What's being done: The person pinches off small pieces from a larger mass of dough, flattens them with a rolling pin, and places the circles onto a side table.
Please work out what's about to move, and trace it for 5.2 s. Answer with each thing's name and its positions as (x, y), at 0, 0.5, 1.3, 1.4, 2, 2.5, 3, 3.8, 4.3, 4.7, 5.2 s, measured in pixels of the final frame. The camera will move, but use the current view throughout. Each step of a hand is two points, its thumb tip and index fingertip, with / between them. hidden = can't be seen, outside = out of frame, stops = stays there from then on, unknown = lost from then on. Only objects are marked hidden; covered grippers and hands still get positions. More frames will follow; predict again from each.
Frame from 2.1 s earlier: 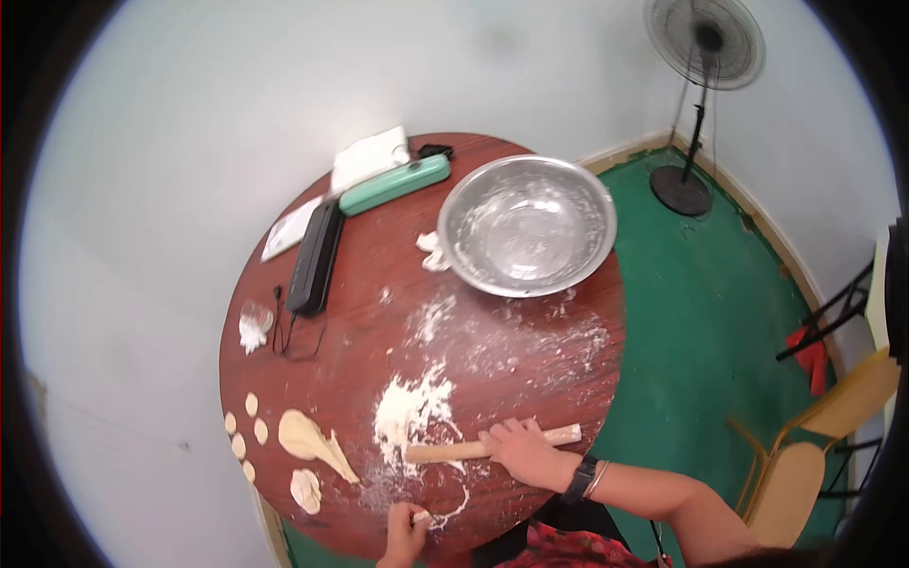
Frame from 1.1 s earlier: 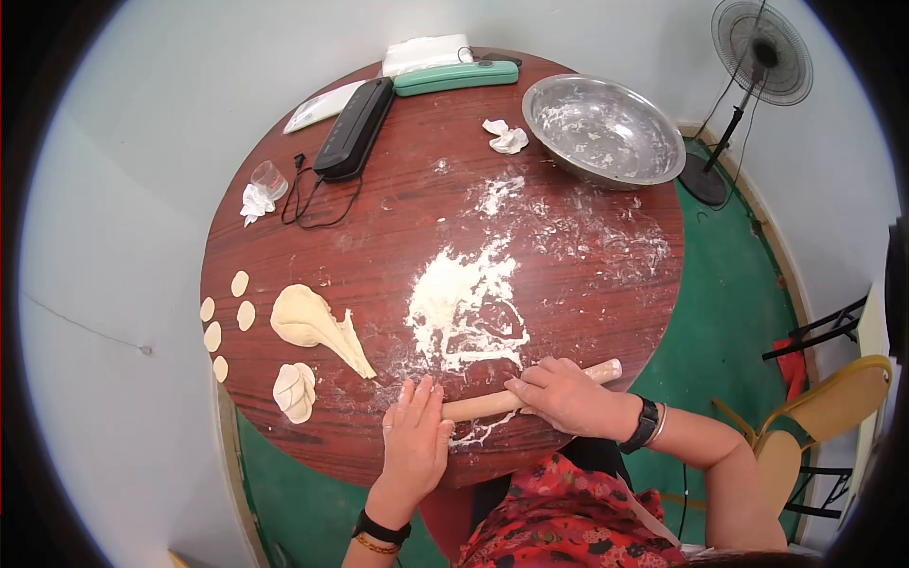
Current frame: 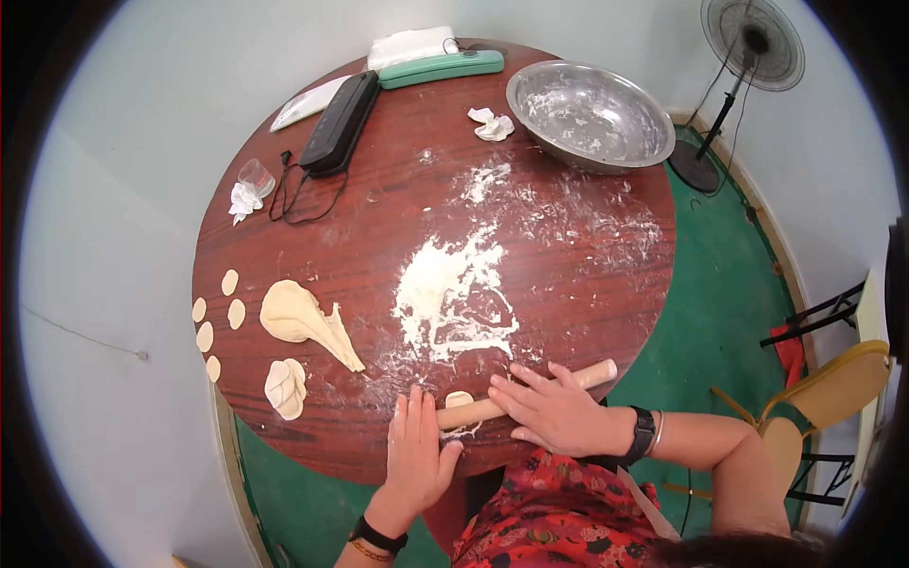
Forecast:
wooden rolling pin: (514, 399) (518, 411) (521, 363) (532, 353) (545, 352) (550, 353) (522, 388) (522, 393) (519, 381) (509, 365) (520, 391)
left hand: (457, 443)/(426, 398) (460, 455)/(429, 407) (446, 420)/(436, 396) (453, 415)/(446, 392) (463, 401)/(461, 393) (447, 402)/(445, 402) (431, 408)/(413, 371) (439, 415)/(418, 373) (430, 387)/(408, 347) unknown
right hand: (517, 434)/(496, 391) (520, 451)/(503, 404) (526, 379)/(522, 355) (534, 371)/(533, 346) (547, 368)/(548, 345) (552, 372)/(552, 347) (529, 404)/(521, 376) (523, 411)/(508, 365) (508, 393)/(496, 343) (493, 362)/(484, 312) (511, 423)/(492, 372)

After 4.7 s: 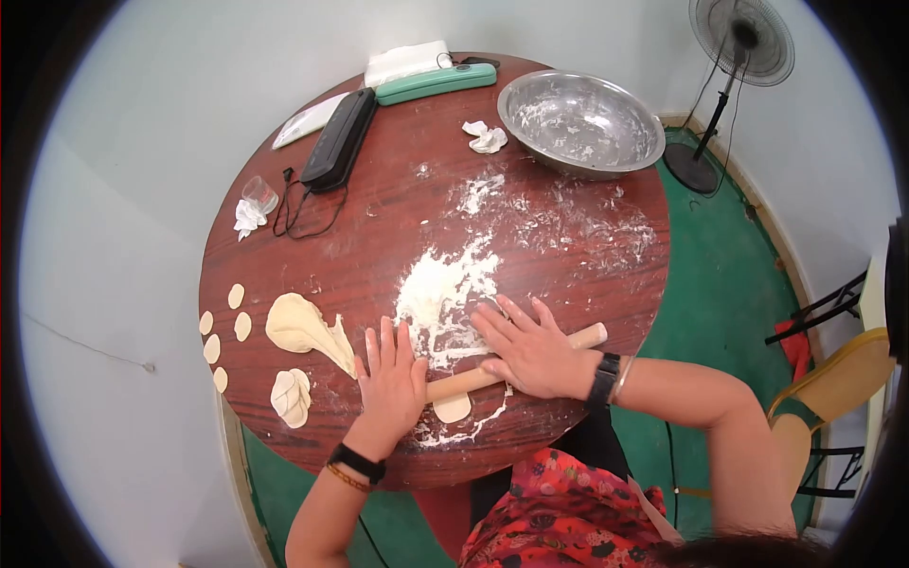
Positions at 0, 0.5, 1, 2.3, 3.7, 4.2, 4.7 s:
wooden rolling pin: (506, 369) (517, 395) (541, 333) (553, 335) (530, 396) (518, 368) (542, 341)
small round piece of dough: (452, 406) (452, 406) (452, 404) (424, 415) (459, 399) stops
right hand: (490, 366)/(480, 318) (508, 426)/(488, 376) (536, 353)/(535, 329) (547, 351)/(546, 324) (525, 427)/(507, 384) (511, 389)/(498, 356) (538, 360)/(533, 334)

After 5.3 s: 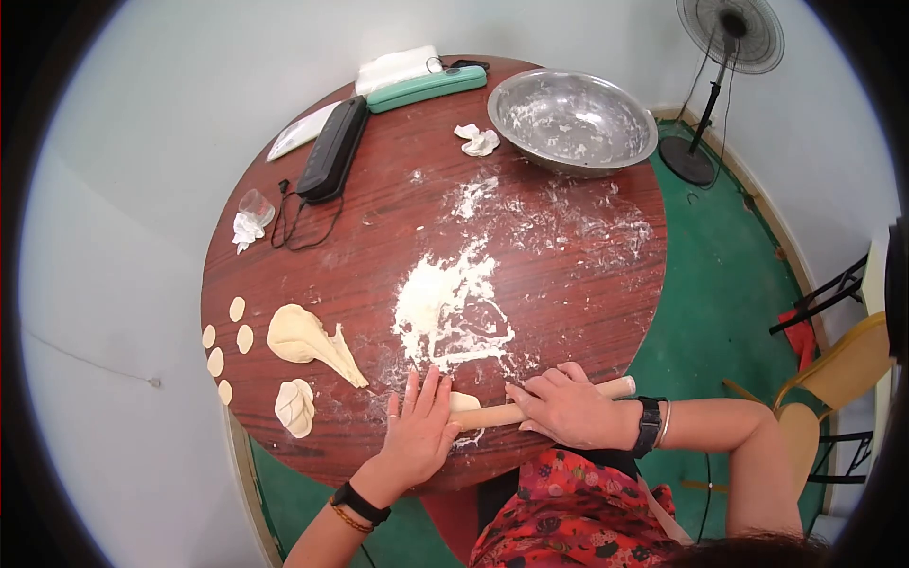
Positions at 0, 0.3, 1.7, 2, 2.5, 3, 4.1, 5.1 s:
wooden rolling pin: (530, 410) (525, 376) (521, 367) (536, 339) (541, 348) (526, 403) (520, 380) (548, 342)
left hand: (453, 423)/(441, 379) (446, 376)/(429, 335) (425, 374)/(405, 335) (448, 413)/(445, 391) (441, 405)/(435, 396) (453, 437)/(433, 393) (438, 395)/(419, 354) (459, 404)/(450, 385)
right hand: (528, 422)/(512, 390) (518, 373)/(508, 335) (515, 388)/(505, 360) (530, 359)/(527, 333) (536, 369)/(531, 343) (519, 421)/(503, 395) (506, 396)/(488, 359) (541, 359)/(539, 336)

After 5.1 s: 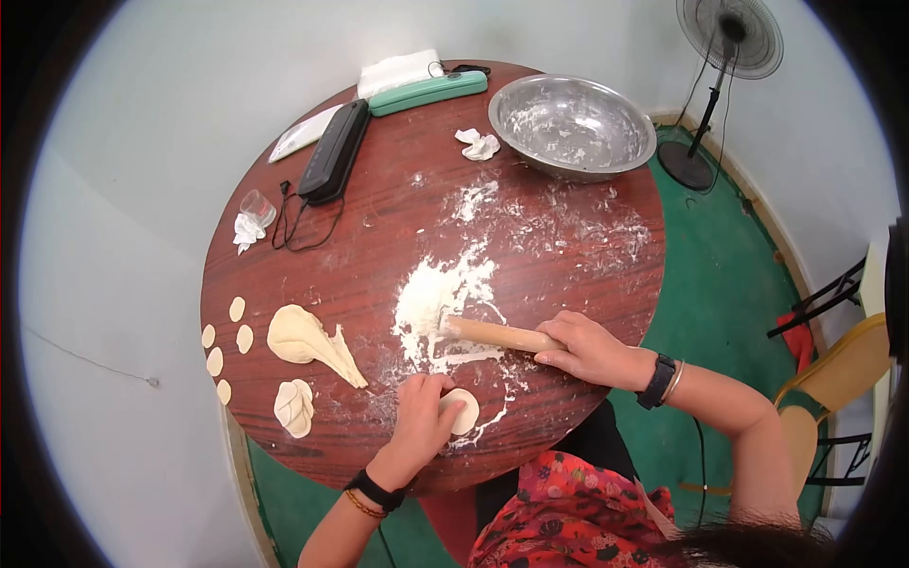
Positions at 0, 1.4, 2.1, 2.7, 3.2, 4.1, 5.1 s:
wooden rolling pin: (547, 344) (526, 370) (524, 364) (551, 339) (557, 343) (495, 429) (489, 394)
small round piece of dough: (460, 412) (459, 412) (459, 412) (457, 411) (460, 413) (430, 440) (430, 440)
left hand: (458, 405)/(449, 385) (454, 397)/(427, 356) (434, 381)/(398, 343) (456, 413)/(444, 390) (448, 403)/(444, 395) (411, 468)/(395, 427) (418, 415)/(396, 368)
right hand: (540, 360)/(538, 337) (511, 384)/(494, 357) (511, 379)/(495, 349) (546, 355)/(541, 330) (550, 358)/(545, 335) (494, 441)/(471, 417) (471, 414)/(468, 358)

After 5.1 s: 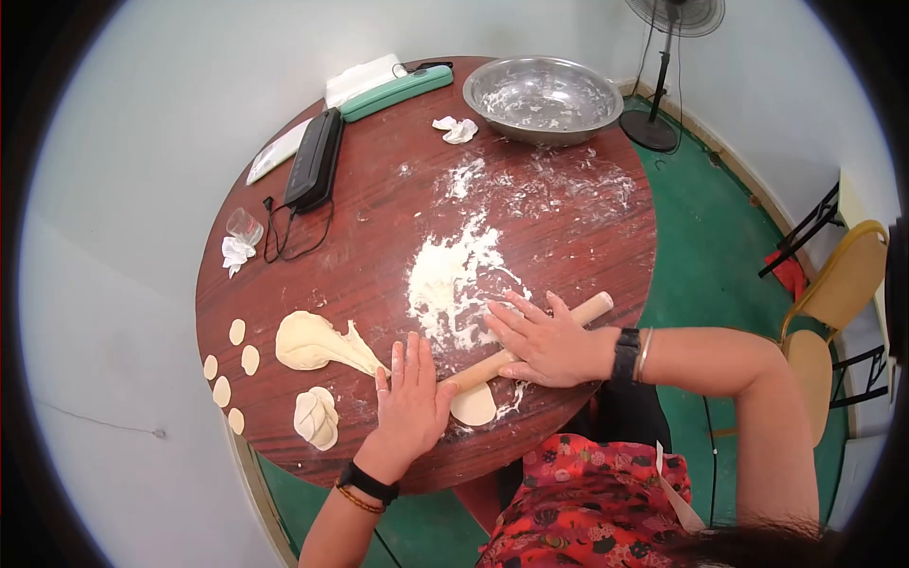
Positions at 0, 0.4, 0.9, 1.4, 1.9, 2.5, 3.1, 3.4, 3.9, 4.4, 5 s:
wooden rolling pin: (521, 352) (539, 376) (516, 338) (535, 336) (535, 396) (539, 391) (536, 385) (520, 369) (512, 360) (548, 300) (562, 307)
small round piece of dough: (472, 405) (472, 405) (472, 405) (479, 413) (495, 418) (495, 418) (495, 418) (495, 418) (495, 418) (478, 407) (467, 405)
left hand: (453, 391)/(421, 347) (475, 433)/(444, 385) (442, 415)/(426, 380) (492, 450)/(480, 416) (471, 455)/(435, 412) (470, 450)/(432, 404) (472, 445)/(435, 400) (453, 411)/(415, 369) (450, 430)/(429, 409) (458, 403)/(440, 384) (447, 388)/(436, 382)
right hand: (508, 377)/(493, 321) (536, 425)/(515, 366) (510, 358)/(503, 335) (527, 358)/(528, 336) (532, 413)/(519, 392) (524, 415)/(510, 364) (518, 408)/(499, 359) (497, 377)/(479, 326) (514, 383)/(512, 356) (549, 320)/(548, 297) (568, 321)/(567, 289)

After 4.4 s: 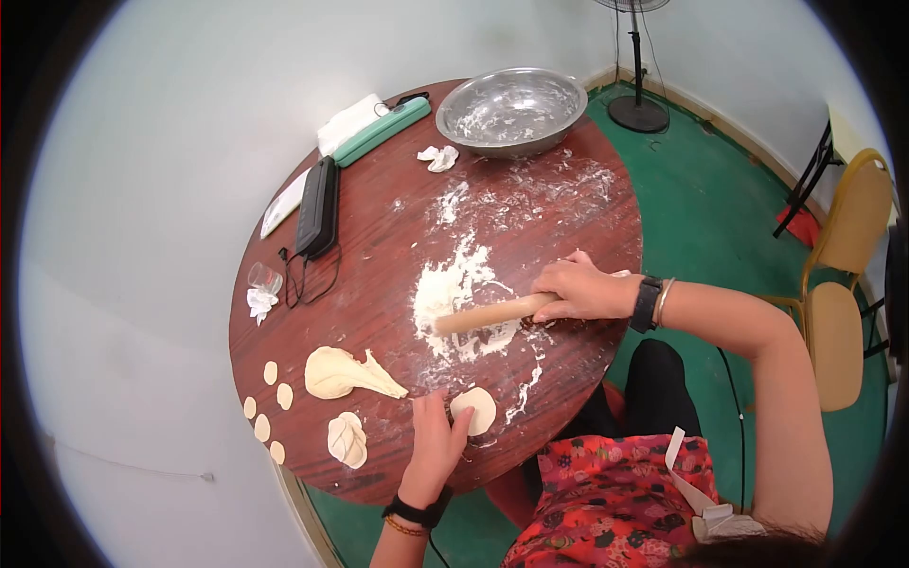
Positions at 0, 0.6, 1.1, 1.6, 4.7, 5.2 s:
small round piece of dough: (474, 410) (467, 410) (345, 421) (339, 429) hidden hidden
left hand: (467, 411)/(449, 396) (456, 399)/(445, 394) (334, 419)/(327, 410) (358, 432)/(337, 414) unknown
right hand: (538, 323)/(538, 301) (559, 321)/(551, 290) stops

